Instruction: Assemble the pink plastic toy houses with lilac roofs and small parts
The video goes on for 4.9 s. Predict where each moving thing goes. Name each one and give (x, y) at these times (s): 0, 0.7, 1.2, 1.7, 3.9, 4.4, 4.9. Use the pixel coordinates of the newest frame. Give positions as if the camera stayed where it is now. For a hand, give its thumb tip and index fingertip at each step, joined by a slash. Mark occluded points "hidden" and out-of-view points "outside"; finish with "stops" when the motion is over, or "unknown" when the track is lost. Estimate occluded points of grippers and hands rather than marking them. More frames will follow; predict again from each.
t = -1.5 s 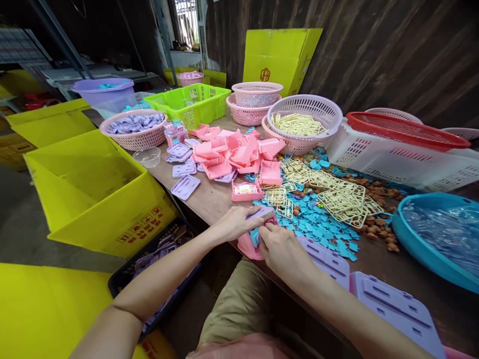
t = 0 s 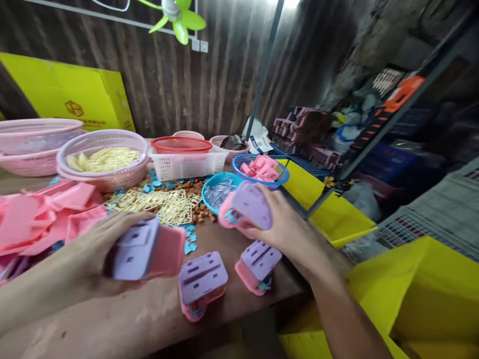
pink toy house with lilac roof: (147, 251) (280, 211) (289, 202) (283, 198) stops
pink toy house with lilac roof: (245, 208) (300, 233) (302, 221) stops
pink toy house with lilac roof: (202, 283) (202, 283) (202, 283) (209, 277) hidden hidden (268, 204)
pink plastic house back wall: (84, 223) (84, 223) (84, 223) (84, 223) (84, 223) (84, 223) (147, 279)
left hand: (161, 266)/(172, 214) (285, 204)/(297, 204) (277, 211)/(287, 190) (198, 294)/(208, 257) (140, 240)/(148, 214) (74, 233)/(88, 229) (126, 304)/(146, 292)
right hand: (245, 227)/(255, 186) (306, 233)/(314, 216) (291, 224)/(307, 202) (268, 274)/(240, 246) unknown

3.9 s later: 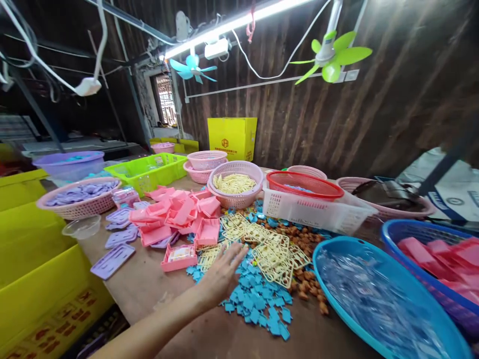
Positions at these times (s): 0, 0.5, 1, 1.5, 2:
pink plastic house back wall: (207, 231) (207, 231) (228, 335) outside outside
left hand: (234, 273)/(248, 251) (201, 233)/(207, 234) (206, 350)/(224, 356) outside/(231, 326) (216, 352)/(219, 332)

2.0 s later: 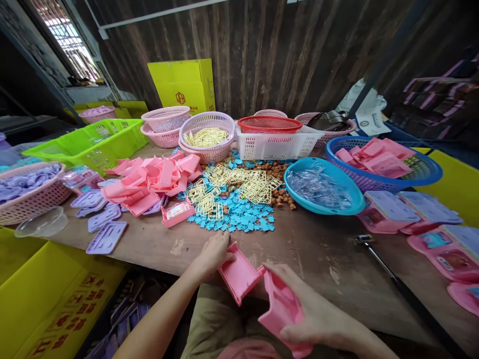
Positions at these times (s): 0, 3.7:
pink plastic house back wall: (239, 272) (249, 251)
pink plastic house front wall: (283, 311) (269, 253)
left hand: (233, 256)/(231, 246) (260, 249)/(246, 221)
right hand: (287, 329)/(264, 264) (269, 253)/(257, 229)

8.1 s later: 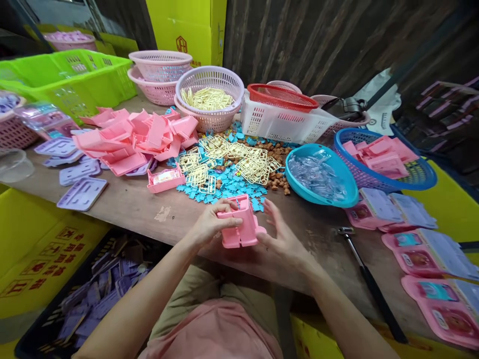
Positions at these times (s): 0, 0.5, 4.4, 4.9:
pink plastic house back wall: (231, 223) (237, 222) (248, 230) (209, 229)
pink plastic house front wall: (249, 221) (253, 225) (245, 257) (211, 219)
small hammer with black handle: (370, 281) (370, 281) (370, 281) (359, 252)
left hand: (244, 221)/(230, 224) (243, 213)/(230, 194) unknown
right hand: (259, 232)/(261, 202) (255, 225)/(250, 201) (276, 309)/(266, 213) (353, 252)/(345, 246)

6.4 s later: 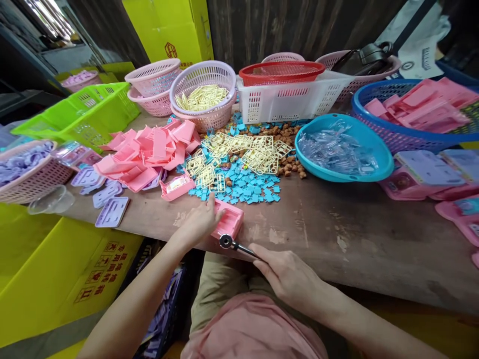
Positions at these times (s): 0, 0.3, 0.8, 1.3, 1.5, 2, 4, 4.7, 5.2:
pink plastic house back wall: (227, 226) (207, 238) (206, 229) (205, 231) (205, 229) (212, 231) hidden hidden hidden
pink plastic house front wall: (228, 216) (209, 227) (214, 226) (213, 232) (214, 229) (204, 215) hidden hidden hidden
small hammer with black handle: (251, 253) (290, 224) (247, 223) (228, 218) (236, 218) (284, 217) hidden hidden (365, 228)
bunch of pink plastic wall pieces: hidden hidden hidden hidden hidden hidden (427, 106) (443, 96) (346, 134)
left hand: (223, 210)/(212, 195) (216, 228)/(225, 211) (211, 238)/(193, 198) (204, 243)/(200, 207) (205, 243)/(201, 207) (206, 247)/(197, 213) unknown
right hand: (259, 261)/(243, 250) (285, 231)/(270, 220) (246, 233)/(233, 219) (234, 234)/(220, 216) (238, 231)/(224, 216) (284, 225)/(272, 211) (432, 100)/(470, 87) (467, 78)/(477, 77) (345, 119)/(342, 114)

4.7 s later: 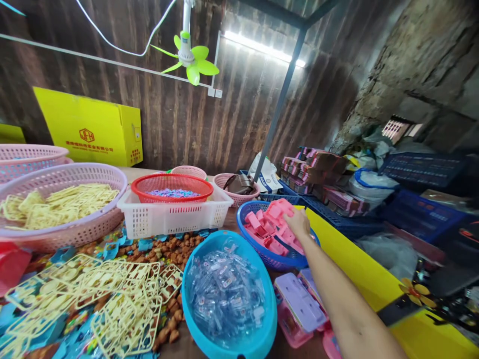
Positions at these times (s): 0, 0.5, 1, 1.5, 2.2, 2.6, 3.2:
bunch of pink plastic wall pieces: (281, 219) (226, 269) (205, 314) (189, 293) stops
right hand: (286, 212)/(289, 211) (218, 258)/(218, 248) (165, 296)/(185, 268) outside outside outside outside

